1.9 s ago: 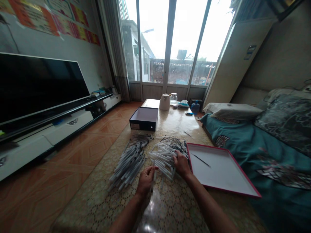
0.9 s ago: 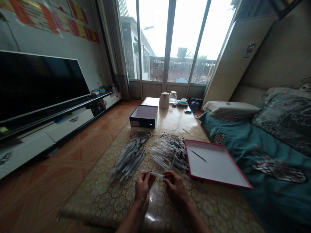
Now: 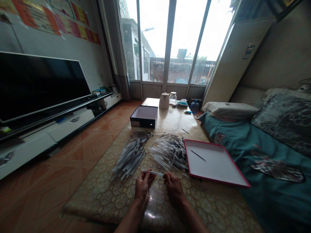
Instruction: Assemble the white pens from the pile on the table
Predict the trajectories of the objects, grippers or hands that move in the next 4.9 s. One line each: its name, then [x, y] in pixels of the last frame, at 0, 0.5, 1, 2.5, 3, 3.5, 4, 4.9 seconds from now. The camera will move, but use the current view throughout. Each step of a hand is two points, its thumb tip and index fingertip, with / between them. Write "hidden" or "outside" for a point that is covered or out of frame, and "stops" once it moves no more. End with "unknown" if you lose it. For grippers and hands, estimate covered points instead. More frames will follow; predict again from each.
white pen: [154, 173] [154, 172] [153, 172] [158, 152] hidden hidden hidden hidden
white pen: hidden hidden hidden hidden hidden [140, 159] [154, 168] [160, 183]
left hand: [151, 171]/[150, 171] [151, 171]/[150, 172] [150, 171]/[150, 171] [156, 152]/[157, 153] [143, 160]/[143, 160] [143, 166]/[142, 165] [159, 168]/[156, 173] unknown
right hand: [166, 174]/[164, 180] [165, 176]/[163, 175] [165, 174]/[163, 176] [184, 147]/[185, 149] [176, 161]/[175, 162] [170, 172]/[168, 175] [162, 179]/[160, 178] [165, 187]/[164, 189]

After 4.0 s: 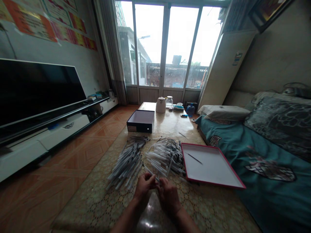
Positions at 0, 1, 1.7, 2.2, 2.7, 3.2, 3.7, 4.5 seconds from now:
white pen: [152, 174] [157, 189] [152, 168] [153, 177] stops
right hand: [159, 185]/[158, 184] [162, 193]/[162, 196] [171, 157]/[169, 155] [165, 175]/[164, 184] [163, 177]/[165, 185] [164, 178]/[164, 186] [163, 179]/[163, 183] [163, 179]/[162, 182]

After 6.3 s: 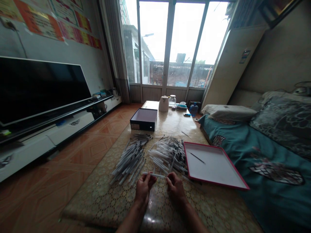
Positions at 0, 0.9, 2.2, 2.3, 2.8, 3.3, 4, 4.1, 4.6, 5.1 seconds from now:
white pen: [155, 175] [157, 155] hidden hidden hidden hidden hidden hidden hidden hidden
white pen: hidden hidden [154, 173] [157, 176] [159, 185] [153, 166] [154, 177] stops
left hand: [151, 173]/[151, 173] [157, 154]/[157, 154] [150, 173]/[148, 168] [154, 179]/[156, 172] [153, 189]/[155, 189] [155, 165]/[156, 168] [150, 174]/[150, 174] stops
right hand: [167, 177]/[167, 180] [180, 148]/[181, 149] [162, 180]/[160, 182] [161, 181]/[159, 183] [165, 188]/[165, 190] [175, 157]/[174, 156] [165, 178]/[165, 187] [165, 178]/[165, 186] [166, 178]/[165, 187] [166, 178]/[165, 184]

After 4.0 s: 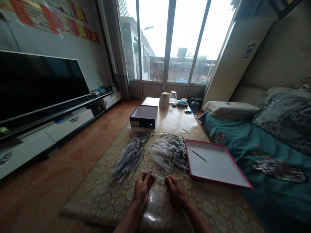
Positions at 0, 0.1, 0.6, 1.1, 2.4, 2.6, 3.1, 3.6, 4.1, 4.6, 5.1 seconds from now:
white pen: [155, 175] [155, 176] [155, 175] [155, 176] [154, 175] [154, 175] [155, 175] [150, 166] [156, 154] hidden hidden
left hand: [150, 173]/[151, 173] [151, 173]/[151, 173] [151, 173]/[151, 173] [151, 173]/[151, 174] [152, 172]/[151, 174] [152, 173]/[151, 174] [151, 172]/[150, 173] [145, 166]/[145, 168] [155, 153]/[155, 154] [138, 168]/[138, 167] [151, 167]/[149, 171]
right hand: [166, 176]/[166, 185] [166, 177]/[166, 185] [167, 176]/[166, 186] [167, 177]/[166, 183] [166, 178]/[164, 179] [167, 176]/[165, 185] [167, 178]/[167, 179] [183, 165]/[182, 168] [181, 146]/[180, 146] [174, 173]/[171, 173] [166, 176]/[164, 176]

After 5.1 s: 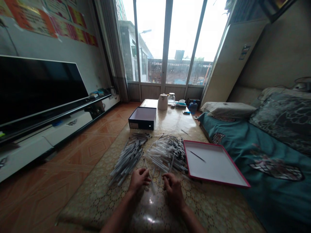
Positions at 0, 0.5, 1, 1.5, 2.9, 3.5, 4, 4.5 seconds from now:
white pen: [150, 179] [154, 176] [159, 184] [160, 184] [154, 176] stops
left hand: [150, 169]/[148, 173] [152, 178]/[153, 171] [156, 188]/[157, 188] [154, 187]/[153, 188] [150, 174]/[151, 175] stops
right hand: [165, 177]/[162, 178] [161, 182]/[159, 185] [162, 188]/[162, 189] [168, 186]/[166, 189] [164, 178]/[165, 186] [165, 176]/[165, 186] stops

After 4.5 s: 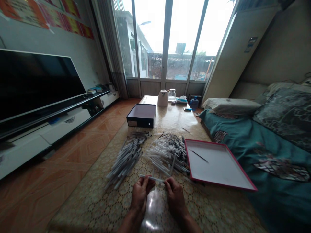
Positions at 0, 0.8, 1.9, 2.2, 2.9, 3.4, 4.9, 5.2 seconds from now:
white pen: [153, 179] [152, 178] [152, 177] [152, 178] [152, 178] [149, 163] hidden hidden
left hand: [150, 176]/[150, 176] [149, 176]/[149, 176] [149, 176]/[149, 176] [149, 176]/[149, 176] [148, 176]/[148, 176] [143, 162]/[144, 163] [131, 176]/[130, 174] [132, 175]/[130, 175]
right hand: [165, 181]/[164, 187] [164, 181]/[164, 178] [165, 180]/[163, 180] [165, 181]/[163, 181] [166, 181]/[165, 182] [186, 160]/[184, 164] [172, 175]/[170, 172] [171, 177]/[168, 175]

